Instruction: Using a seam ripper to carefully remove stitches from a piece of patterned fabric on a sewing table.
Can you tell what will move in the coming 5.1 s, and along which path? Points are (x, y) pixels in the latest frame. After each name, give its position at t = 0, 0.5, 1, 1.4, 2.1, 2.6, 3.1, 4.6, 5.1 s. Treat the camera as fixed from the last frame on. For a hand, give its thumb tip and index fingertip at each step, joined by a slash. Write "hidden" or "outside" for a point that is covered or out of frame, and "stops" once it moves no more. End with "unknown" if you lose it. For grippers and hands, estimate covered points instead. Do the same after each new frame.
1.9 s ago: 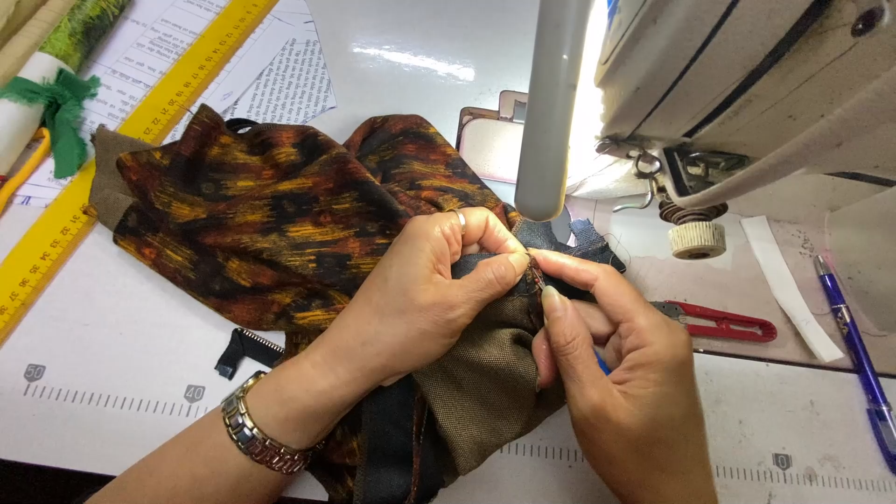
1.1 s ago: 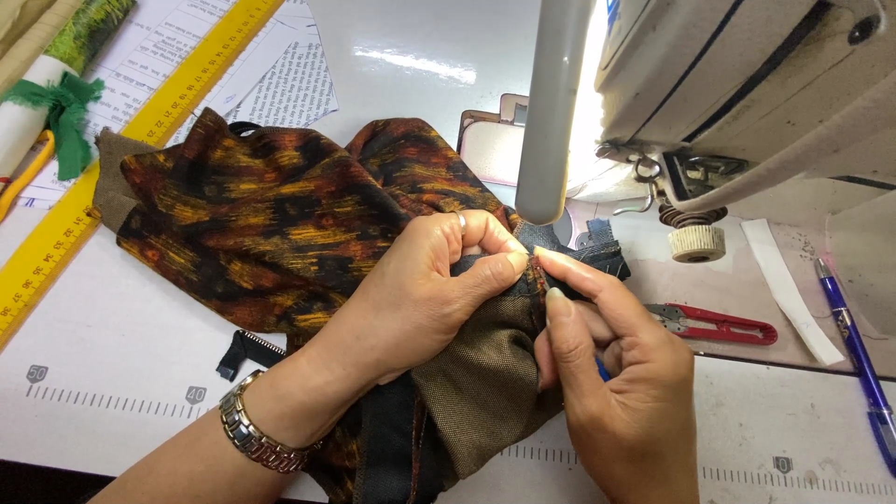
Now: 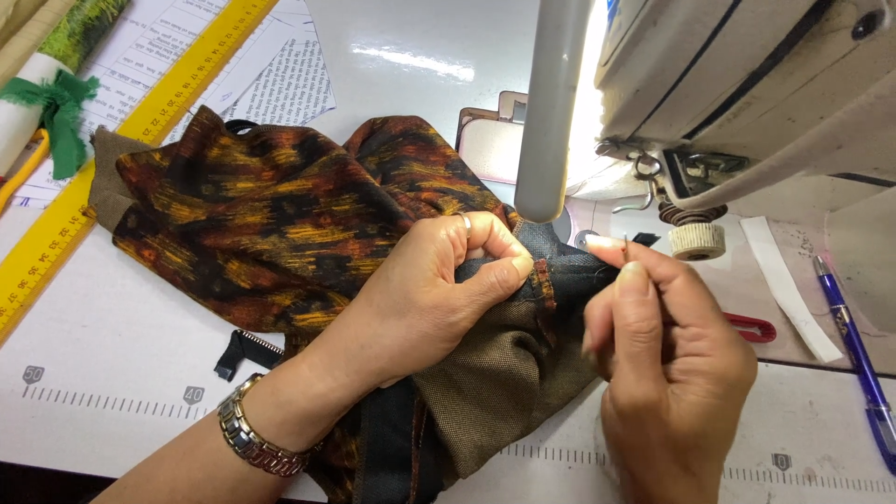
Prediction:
blue seam ripper: (610, 335) (618, 314) (629, 314) (742, 323) (673, 364) (631, 365) (622, 368) (693, 325) (624, 353)
left hand: (528, 258)/(521, 284) (542, 276)/(540, 290) (541, 272)/(533, 290) (538, 277)/(529, 298) (530, 247)/(540, 274) (518, 250)/(525, 300) (523, 252)/(510, 296) (535, 263)/(521, 314) (519, 259)/(524, 275)
right hand: (633, 271)/(595, 248) (554, 297)/(563, 256) (572, 284)/(586, 304) (690, 285)/(696, 300) (618, 308)/(590, 263) (582, 322)/(575, 287) (566, 327)/(567, 290) (622, 302)/(626, 287) (572, 307)/(554, 258)

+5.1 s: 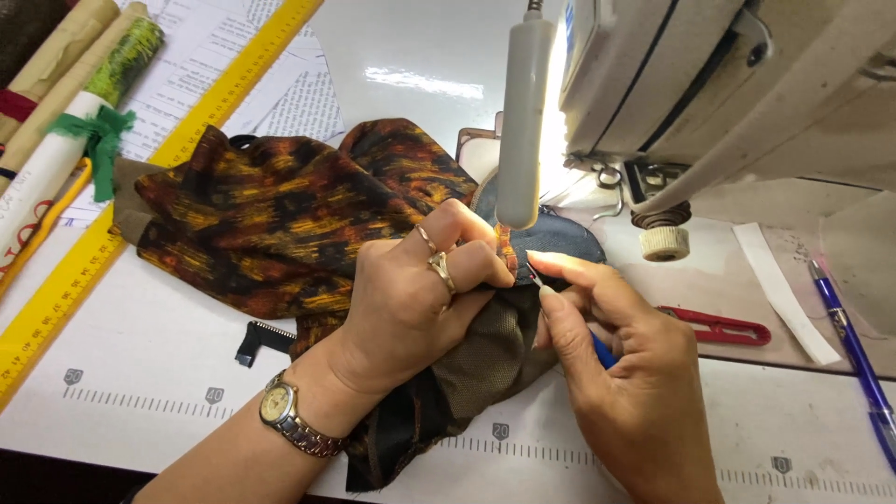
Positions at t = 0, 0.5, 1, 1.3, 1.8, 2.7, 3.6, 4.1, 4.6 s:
blue seam ripper: (598, 347) (597, 347) (592, 351) (589, 350) (585, 350) (605, 355) (584, 351) (603, 339) (666, 327)
left hand: (499, 261)/(502, 275) (503, 261)/(509, 273) (500, 264)/(503, 284) (503, 269)/(502, 287) (504, 270)/(505, 287) (504, 268)/(505, 289) (510, 271)/(506, 289) (517, 285)/(519, 309) (520, 288)/(516, 323)
right hand: (549, 305)/(532, 260) (555, 301)/(540, 267) (545, 311)/(534, 278) (538, 310)/(532, 290) (535, 310)/(532, 292) (565, 294)/(562, 283) (540, 302)/(538, 284) (540, 319)/(550, 278) (621, 291)/(626, 318)

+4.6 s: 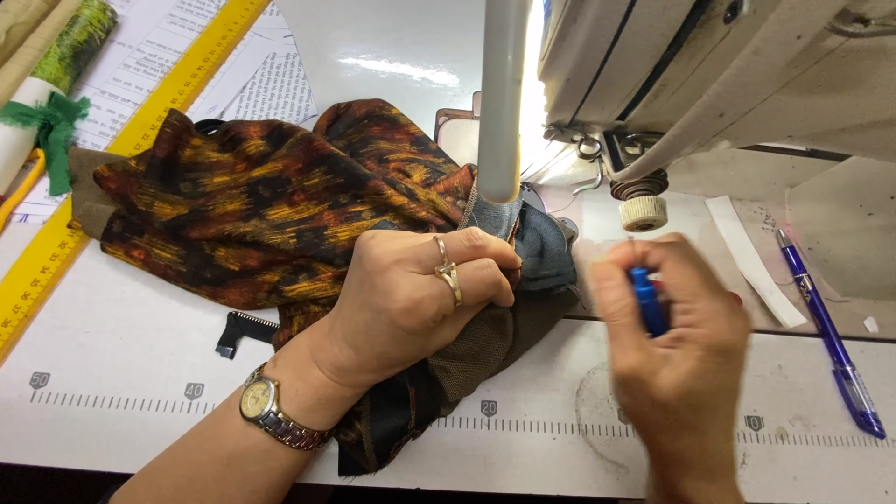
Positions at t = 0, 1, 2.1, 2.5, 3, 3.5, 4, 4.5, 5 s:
blue seam ripper: (645, 295) (616, 297) (595, 324) (566, 314) (574, 316) (550, 282) (614, 297) (577, 319) (574, 315)
left hand: (503, 264)/(501, 299) (498, 276)/(513, 270) (485, 231)/(492, 262) (483, 228)/(492, 259) (488, 233)/(491, 260) (493, 242)/(504, 261) (484, 232)/(489, 268) (486, 229)/(497, 260) (488, 233)/(498, 260)
right hand: (602, 263)/(607, 290) (571, 279)/(574, 290) (546, 272)/(527, 237) (518, 276)/(512, 238) (525, 271)/(517, 238) (506, 259)/(521, 264) (574, 270)/(583, 279) (534, 281)/(530, 245) (530, 278)/(526, 242)

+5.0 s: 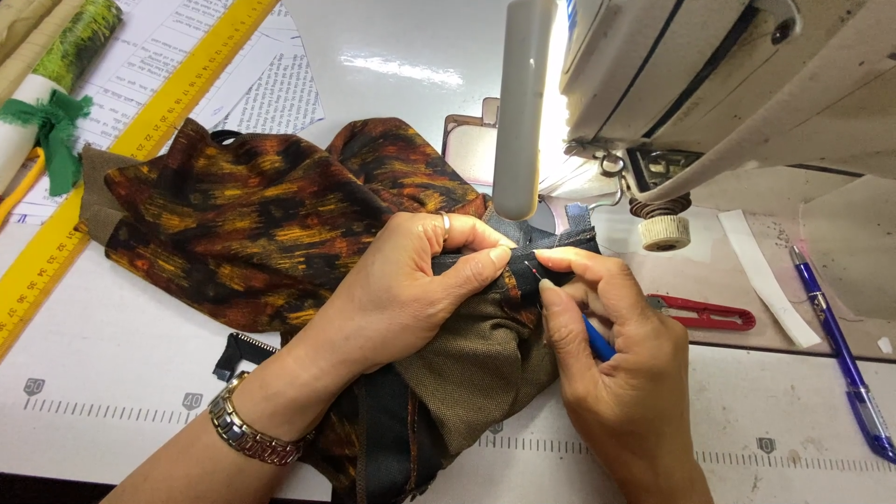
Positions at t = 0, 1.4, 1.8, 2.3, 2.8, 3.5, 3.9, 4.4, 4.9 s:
blue seam ripper: (594, 336) (591, 335) (575, 257) (611, 298) (599, 305) (614, 321) (623, 330) (620, 331) (614, 328)
left hand: (508, 251)/(516, 277) (506, 247)/(516, 277) (510, 250)/(510, 290) (516, 264)/(509, 299) (495, 257)/(483, 279) (529, 251)/(526, 289) (522, 248)/(548, 257) (521, 246)/(545, 267) (518, 247)/(546, 258)
right hand: (549, 296)/(545, 259) (548, 294)/(545, 261) (587, 273)/(561, 257) (570, 273)/(580, 282) (559, 283)/(571, 294) (631, 271)/(579, 281) (578, 285)/(563, 250) (578, 288)/(561, 252) (570, 286)/(557, 250)

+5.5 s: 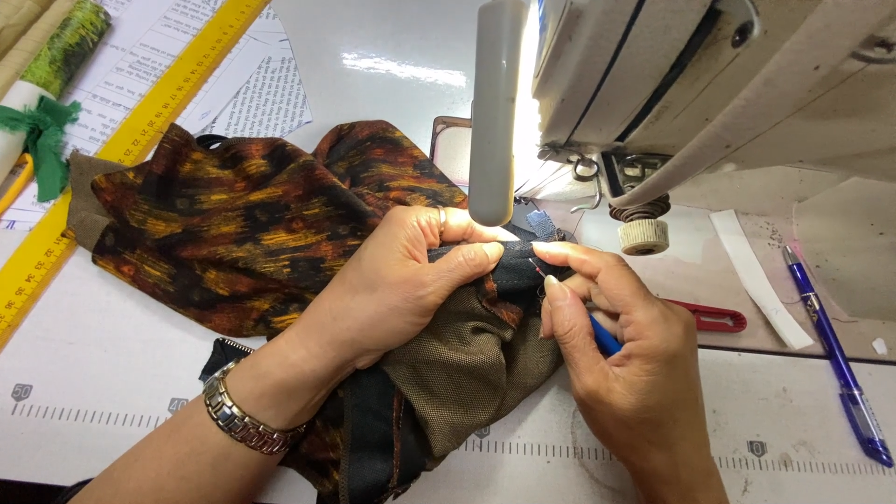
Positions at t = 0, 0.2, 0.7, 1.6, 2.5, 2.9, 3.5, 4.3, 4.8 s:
blue seam ripper: (601, 332) (598, 332) (581, 333) (589, 342) (544, 257) (576, 262) (658, 321) (605, 343) (602, 342)
left hand: (502, 251)/(533, 261) (500, 253)/(532, 259) (501, 253)/(505, 275) (508, 256)/(515, 274) (524, 274)/(530, 288) (530, 279)/(521, 308) (521, 277)/(522, 298) (506, 253)/(528, 271) (507, 254)/(527, 267)
right hand: (555, 292)/(540, 254) (552, 291)/(537, 259) (540, 288)/(533, 256) (547, 291)/(536, 255) (559, 279)/(542, 263) (585, 273)/(557, 264) (616, 280)/(608, 289) (555, 292)/(540, 258) (551, 293)/(539, 261)

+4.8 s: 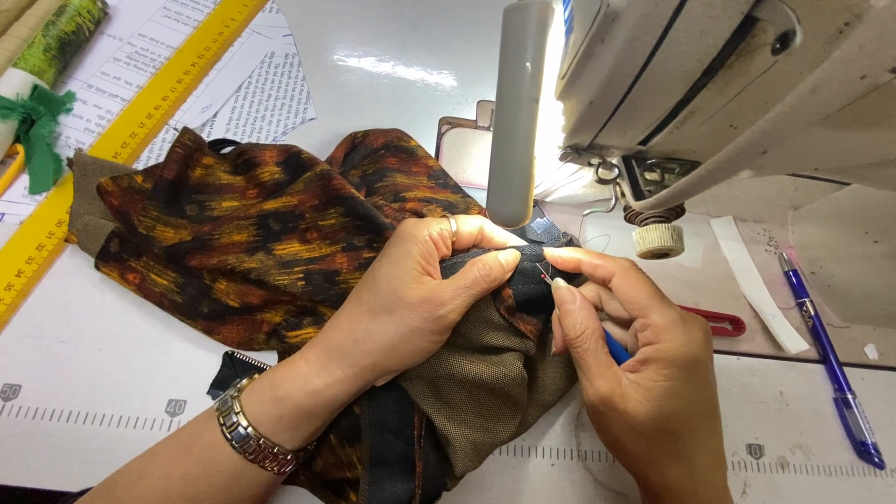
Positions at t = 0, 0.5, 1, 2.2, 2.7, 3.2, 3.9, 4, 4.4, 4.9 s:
blue seam ripper: (612, 344) (613, 343) (605, 346) (602, 344) (592, 337) (576, 345) (586, 346) (585, 345) (581, 339) (614, 322)
left hand: (519, 255)/(538, 269) (517, 255)/(534, 274) (507, 251)/(521, 275) (508, 251)/(520, 274) (508, 249)/(519, 272) (505, 246)/(515, 277) (506, 249)/(519, 267) (506, 249)/(521, 269) (504, 252)/(521, 275) (518, 258)/(515, 295)
right hand: (561, 295)/(548, 263) (559, 295)/(545, 266) (559, 292)/(542, 267) (548, 298)/(538, 272) (540, 290)/(532, 272) (532, 292)/(533, 267) (541, 292)/(533, 265) (538, 294)/(536, 264) (539, 287)/(538, 272) (559, 289)/(574, 283)

